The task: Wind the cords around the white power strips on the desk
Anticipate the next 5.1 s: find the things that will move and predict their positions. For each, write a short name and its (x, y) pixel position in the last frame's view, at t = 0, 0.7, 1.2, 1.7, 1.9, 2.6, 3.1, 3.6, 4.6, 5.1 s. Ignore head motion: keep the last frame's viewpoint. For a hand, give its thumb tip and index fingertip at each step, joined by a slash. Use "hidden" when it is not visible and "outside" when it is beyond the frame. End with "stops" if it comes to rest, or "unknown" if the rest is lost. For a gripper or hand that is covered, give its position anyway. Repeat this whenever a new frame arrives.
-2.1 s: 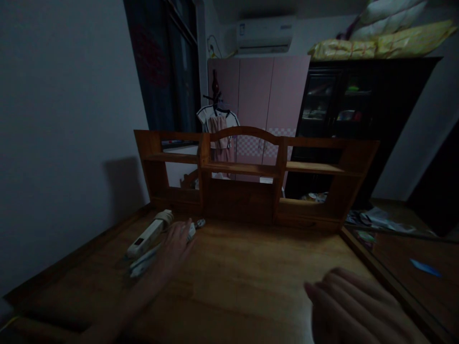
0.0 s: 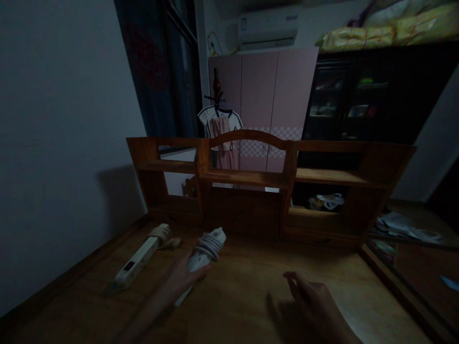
white power strip with gray cord: (199, 260) (266, 277) (261, 274) (260, 274) (261, 273) (262, 274) (262, 274) (271, 294) (240, 253) (265, 282)
left hand: (207, 263)/(199, 251) (264, 294)/(260, 258) (263, 288)/(258, 256) (262, 289)/(258, 254) (262, 290)/(257, 252) (266, 290)/(260, 253) (265, 293)/(261, 254) (266, 312)/(272, 269) (246, 260)/(233, 243) (262, 298)/(260, 261)
right hand: (293, 286)/(285, 279) (276, 297)/(272, 285) (281, 292)/(281, 300) (282, 291)/(284, 300) (282, 291)/(283, 299) (289, 280)/(291, 289) (296, 274)/(294, 278) (304, 265)/(303, 269) unknown

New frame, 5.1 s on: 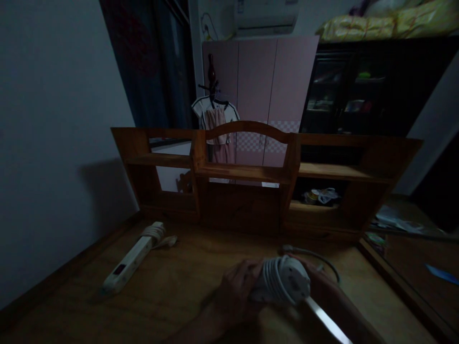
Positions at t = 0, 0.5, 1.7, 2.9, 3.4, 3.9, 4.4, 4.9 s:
white power strip with gray cord: (269, 283) (269, 287) (250, 260) (250, 263) (250, 265) (253, 270) (242, 266) (244, 261)
left hand: (267, 300)/(264, 261) (269, 306)/(270, 266) (252, 272)/(242, 249) (253, 277)/(243, 250) (253, 280)/(244, 245) (255, 286)/(252, 253) (248, 273)/(241, 248) (243, 270)/(241, 250)

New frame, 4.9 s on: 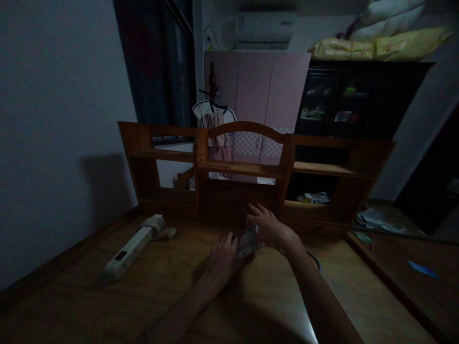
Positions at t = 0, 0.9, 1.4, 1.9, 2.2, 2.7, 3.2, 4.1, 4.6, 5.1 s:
white power strip with gray cord: (244, 247) (232, 236) (226, 236) (257, 247) (239, 240) (257, 256) (243, 244) (247, 242) (257, 252) (234, 239)
left hand: (242, 255)/(240, 237) (238, 234)/(228, 221) (237, 242)/(223, 225) (258, 262)/(247, 227) (244, 240)/(227, 220) (260, 271)/(251, 232) (246, 243)/(233, 224) (254, 254)/(236, 222) (259, 269)/(248, 231) (240, 237)/(225, 220)
right hand: (261, 237)/(251, 229) (276, 222)/(273, 220) (261, 247)/(261, 248) (276, 201)/(277, 209) (276, 230)/(270, 238) (293, 193)/(289, 196) (362, 166)/(350, 175) (259, 234)/(250, 227) (253, 218)/(251, 219) (265, 231)/(264, 236)

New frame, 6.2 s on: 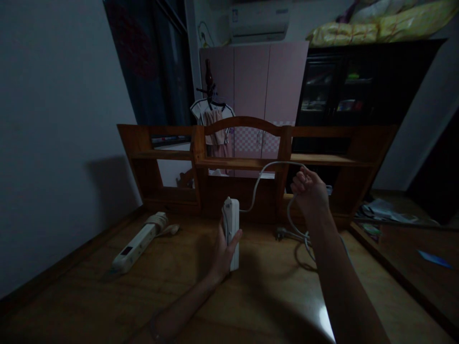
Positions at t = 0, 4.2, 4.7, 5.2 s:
white power strip with gray cord: (232, 233) (240, 237) (240, 236) (255, 242)
left hand: (238, 230)/(225, 216) (247, 239)/(231, 220) (247, 239)/(233, 220) (256, 257)/(246, 229)

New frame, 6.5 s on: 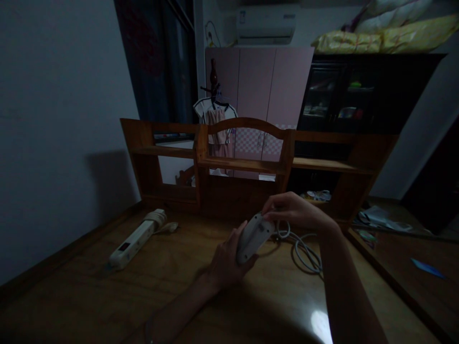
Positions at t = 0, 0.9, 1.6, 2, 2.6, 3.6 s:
white power strip with gray cord: (252, 241) (259, 246) (246, 271) (245, 271) (244, 266) (227, 235)
left hand: (254, 255)/(245, 222) (261, 265)/(251, 232) (247, 246)/(266, 264) (249, 247)/(265, 261) (251, 249)/(261, 257) (234, 222)/(232, 217)
right hand: (268, 218)/(265, 216) (267, 232)/(266, 231) (258, 229)/(258, 230) (263, 222)/(260, 221) (254, 217)/(254, 220) (253, 223)/(253, 227)

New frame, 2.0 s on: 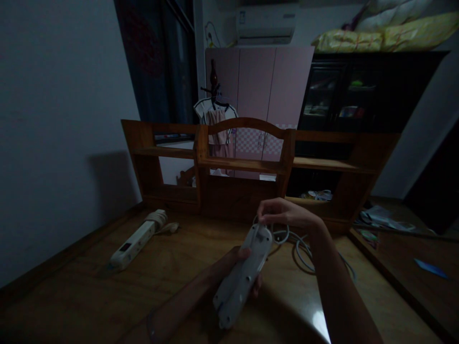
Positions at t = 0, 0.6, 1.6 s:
white power strip with gray cord: (245, 271) (244, 266) (227, 236)
left hand: (249, 247)/(265, 262) (251, 249)/(261, 257) (234, 222)/(232, 218)
right hand: (262, 222)/(260, 221) (254, 217)/(254, 220) (253, 224)/(253, 227)

